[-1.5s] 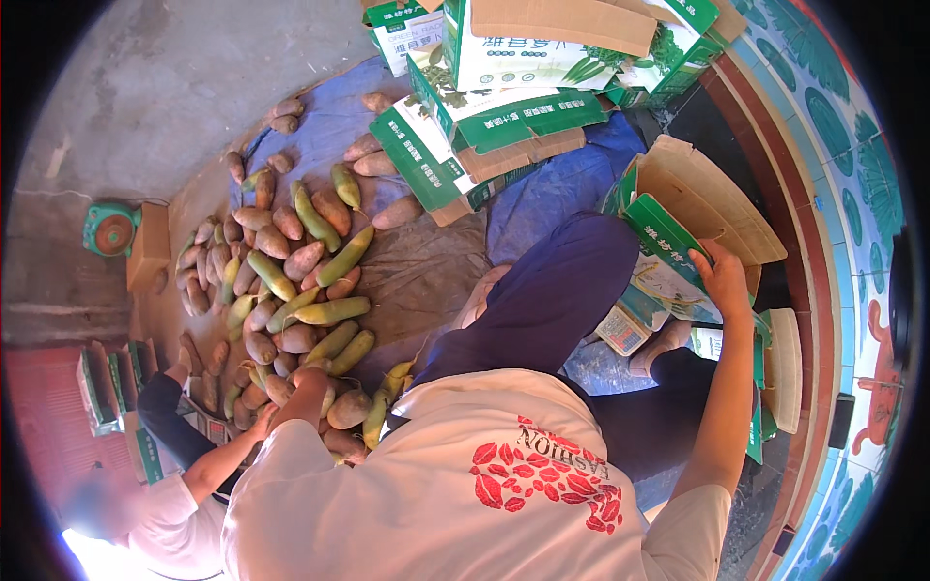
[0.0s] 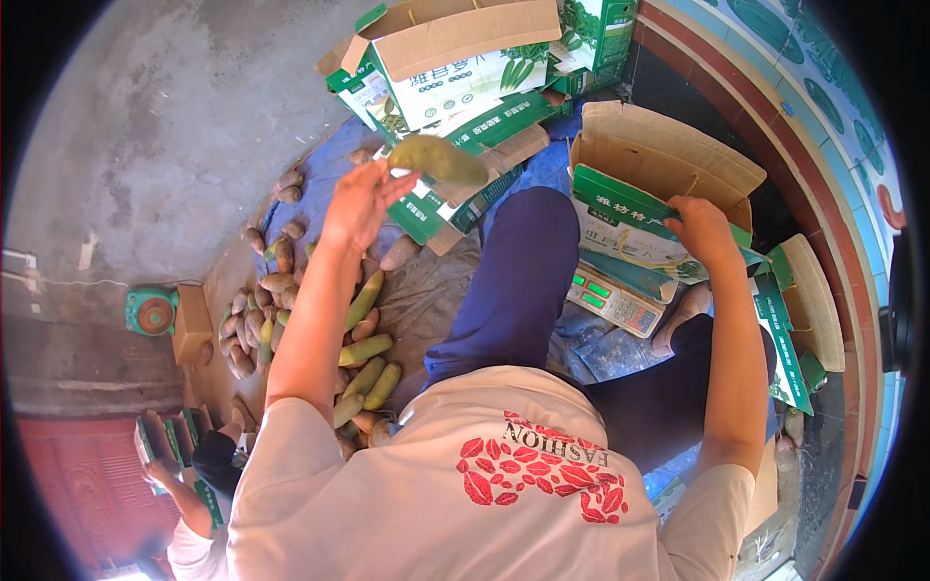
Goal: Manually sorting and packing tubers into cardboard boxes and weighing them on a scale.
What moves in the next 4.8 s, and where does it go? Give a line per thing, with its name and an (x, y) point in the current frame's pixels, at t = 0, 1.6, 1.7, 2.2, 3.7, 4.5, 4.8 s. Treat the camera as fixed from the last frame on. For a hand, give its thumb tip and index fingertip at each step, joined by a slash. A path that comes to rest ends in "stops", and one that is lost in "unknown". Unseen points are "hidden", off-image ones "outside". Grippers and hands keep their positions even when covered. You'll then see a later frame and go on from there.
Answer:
left hand: (384, 158)/(388, 179) (486, 202)/(484, 201) (431, 265)/(427, 265) (413, 420)/(412, 416) (410, 390)/(390, 368) (449, 349)/(428, 328) (440, 362)/(422, 332)

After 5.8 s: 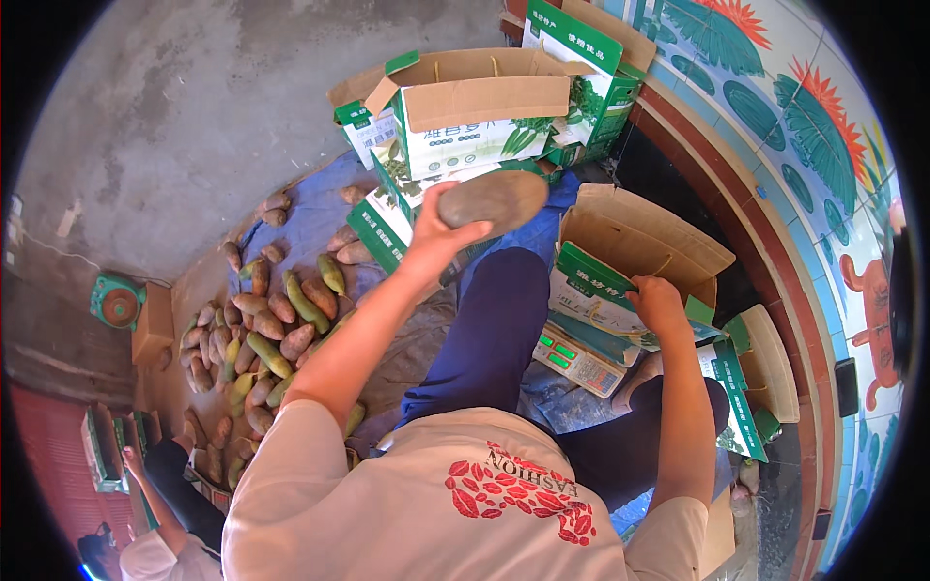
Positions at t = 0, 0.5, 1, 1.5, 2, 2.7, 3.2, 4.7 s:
large brown sweet potato: (494, 200) (615, 233) (610, 260) hidden hidden hidden hidden hidden
left hand: (492, 225)/(463, 185) (616, 258)/(609, 205) (614, 267)/(608, 239) (556, 248)/(556, 236) (386, 379)/(383, 375) (335, 418)/(319, 396) (353, 407)/(346, 390) (335, 421)/(326, 417)
right hand: (631, 297)/(637, 288) (626, 304)/(632, 298) (626, 299)/(630, 293) (630, 292)/(637, 289) (633, 292)/(640, 288) (640, 290)/(646, 283) (646, 290)/(651, 283) (650, 281)/(657, 281)

